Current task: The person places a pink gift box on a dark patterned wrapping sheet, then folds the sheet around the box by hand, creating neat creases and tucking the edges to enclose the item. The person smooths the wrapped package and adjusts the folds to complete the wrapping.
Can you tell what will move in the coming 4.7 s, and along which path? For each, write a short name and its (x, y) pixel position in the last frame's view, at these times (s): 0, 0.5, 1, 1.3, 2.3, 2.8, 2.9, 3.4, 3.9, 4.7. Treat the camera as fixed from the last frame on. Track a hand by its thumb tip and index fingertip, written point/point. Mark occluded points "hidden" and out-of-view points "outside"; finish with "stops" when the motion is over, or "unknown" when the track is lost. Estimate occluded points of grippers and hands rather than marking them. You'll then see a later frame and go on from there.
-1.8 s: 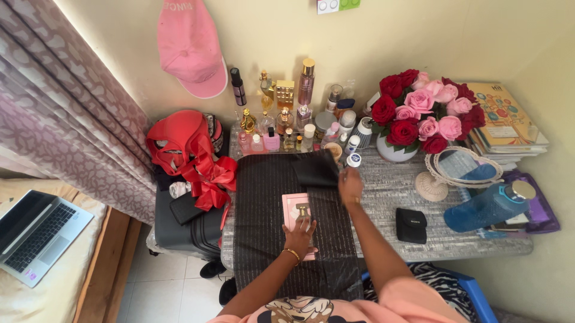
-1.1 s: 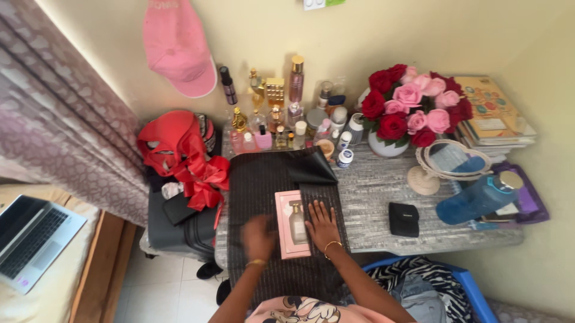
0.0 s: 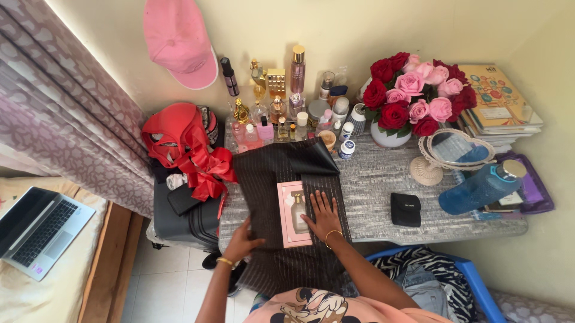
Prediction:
black patterned wrapping sheet: (291, 215) (306, 211) (308, 212) (308, 212) (309, 211) (310, 214) (310, 216) (308, 217) (311, 219) (311, 221)
left hand: (263, 242)/(252, 214) (315, 236)/(307, 202) (319, 236)/(311, 204) (324, 239)/(312, 206) (313, 262)/(308, 231) (282, 268)/(269, 246) (288, 272)/(279, 253) (290, 290)/(288, 280) (289, 305)/(295, 292) (301, 305)/(297, 304)
right hand: (301, 216)/(313, 194) (311, 220)/(313, 194) (311, 223)/(315, 193) (319, 233)/(313, 195) (311, 201)/(314, 196) (312, 202)/(314, 199) (313, 202)/(315, 199) (313, 202)/(315, 199) (313, 202)/(315, 199) (314, 202)/(345, 185)

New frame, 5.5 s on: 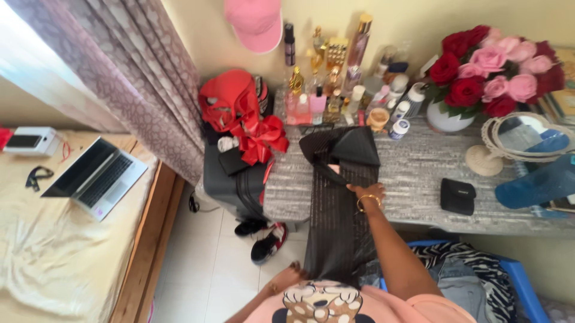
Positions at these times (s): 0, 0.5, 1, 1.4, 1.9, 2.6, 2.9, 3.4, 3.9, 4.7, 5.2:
black patterned wrapping sheet: (341, 203) (343, 206) (335, 203) (339, 201) (335, 201) (325, 203) (316, 201) (312, 198) (316, 198) (326, 199) (324, 199)
pink perfume gift box: (334, 169) (334, 169) (330, 172) (328, 170) (325, 170) (330, 170) (330, 171) (343, 178) (339, 179) hidden hidden
left hand: (307, 280)/(306, 277) (301, 232)/(297, 218) (331, 193)/(316, 169) (344, 202)/(332, 180) (348, 215)/(344, 187) (341, 208)/(333, 183) (344, 218)/(335, 186) (333, 234)/(335, 193) (339, 234)/(331, 190) (337, 235)/(339, 193) (339, 234)/(340, 193)
right hand: (347, 186)/(386, 185) (348, 189)/(385, 188) (342, 187)/(379, 185) (342, 189)/(374, 186) (344, 191)/(373, 187) (339, 204)/(367, 206) (345, 194)/(365, 206) (352, 204)/(364, 220) (359, 149)/(367, 137) (404, 149)/(405, 149) (385, 193)/(400, 184)

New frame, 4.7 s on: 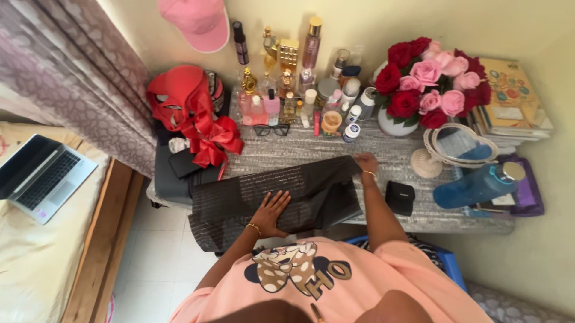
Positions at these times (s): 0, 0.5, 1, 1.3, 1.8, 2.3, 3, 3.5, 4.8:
left hand: (286, 238)/(288, 197) (287, 238)/(289, 197) (292, 237)/(290, 197) (296, 232)/(291, 194) (298, 231)/(291, 192) (287, 217)/(289, 192) (284, 204)/(284, 189) (286, 203)/(284, 188) (297, 235)/(287, 195)
right hand: (353, 152)/(355, 151) (333, 195)/(349, 186) (347, 199)/(355, 204) (350, 187)/(356, 192) (312, 226)/(309, 216) (287, 240)/(291, 210) (281, 235)/(287, 206) (287, 217)/(295, 198) (334, 202)/(345, 187)

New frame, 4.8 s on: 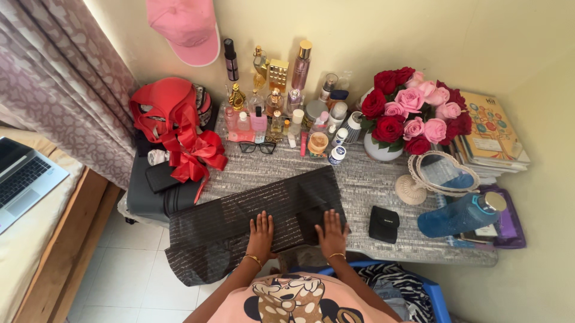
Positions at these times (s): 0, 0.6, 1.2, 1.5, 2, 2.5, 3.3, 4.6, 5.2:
black patterned wrapping sheet: (259, 223) (260, 221) (260, 222) (260, 221) (264, 221) (263, 221) (264, 221) (269, 219) (270, 220)
left hand: (278, 258)/(269, 216) (278, 257)/(269, 215) (278, 259)/(270, 214) (278, 258)/(271, 212) (277, 260)/(273, 214) (276, 260)/(272, 214) (279, 258)/(274, 215) (196, 253)/(184, 250) (196, 277)/(191, 268)
right hand: (316, 224)/(328, 208) (330, 198)/(339, 202) (331, 199)/(341, 207) (331, 204)/(344, 209) (337, 202)/(343, 203) (335, 201)/(340, 199) (338, 200)/(343, 202) (277, 234)/(275, 216) (277, 233)/(275, 216)

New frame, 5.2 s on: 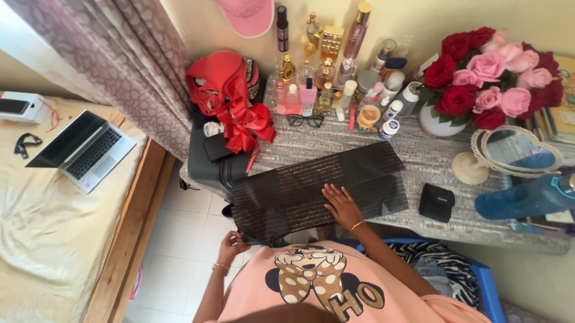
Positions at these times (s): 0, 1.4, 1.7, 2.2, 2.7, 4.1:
black patterned wrapping sheet: (317, 193) (317, 192) (318, 191) (316, 190) (324, 183) (317, 183)
left hand: (247, 241)/(242, 233) (247, 238)/(247, 231) (241, 217)/(241, 219) (236, 196)/(241, 198) (244, 168)/(239, 169) (307, 189)/(317, 175)
right hand: (325, 206)/(323, 190) (331, 203)/(322, 189) (331, 203)/(322, 189) (322, 201)/(321, 188) (323, 191)/(325, 179) (322, 194)/(330, 178)

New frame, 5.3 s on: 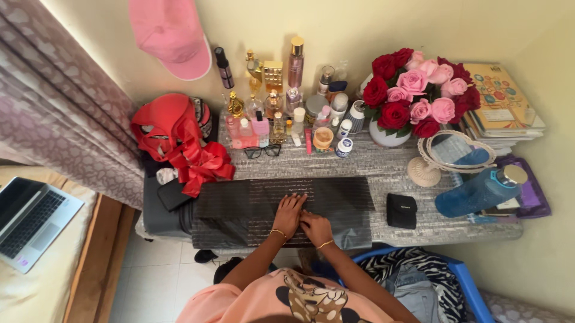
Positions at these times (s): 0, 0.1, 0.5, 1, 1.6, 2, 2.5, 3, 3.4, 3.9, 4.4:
left hand: (299, 211)/(304, 195) (300, 212)/(305, 195) (298, 214)/(307, 197) (308, 210)/(308, 198) (305, 213)/(316, 201) (308, 211)/(317, 203) (310, 214)/(316, 208) stops
right hand: (302, 223)/(301, 218) (305, 217)/(304, 215) (315, 189)/(318, 175) (314, 195)/(315, 185) (317, 195)/(316, 190) (352, 187)/(364, 194) (338, 211)/(348, 213) (333, 224)/(339, 227) (350, 204)/(357, 207) (353, 195)/(359, 198) (354, 181)/(362, 180)

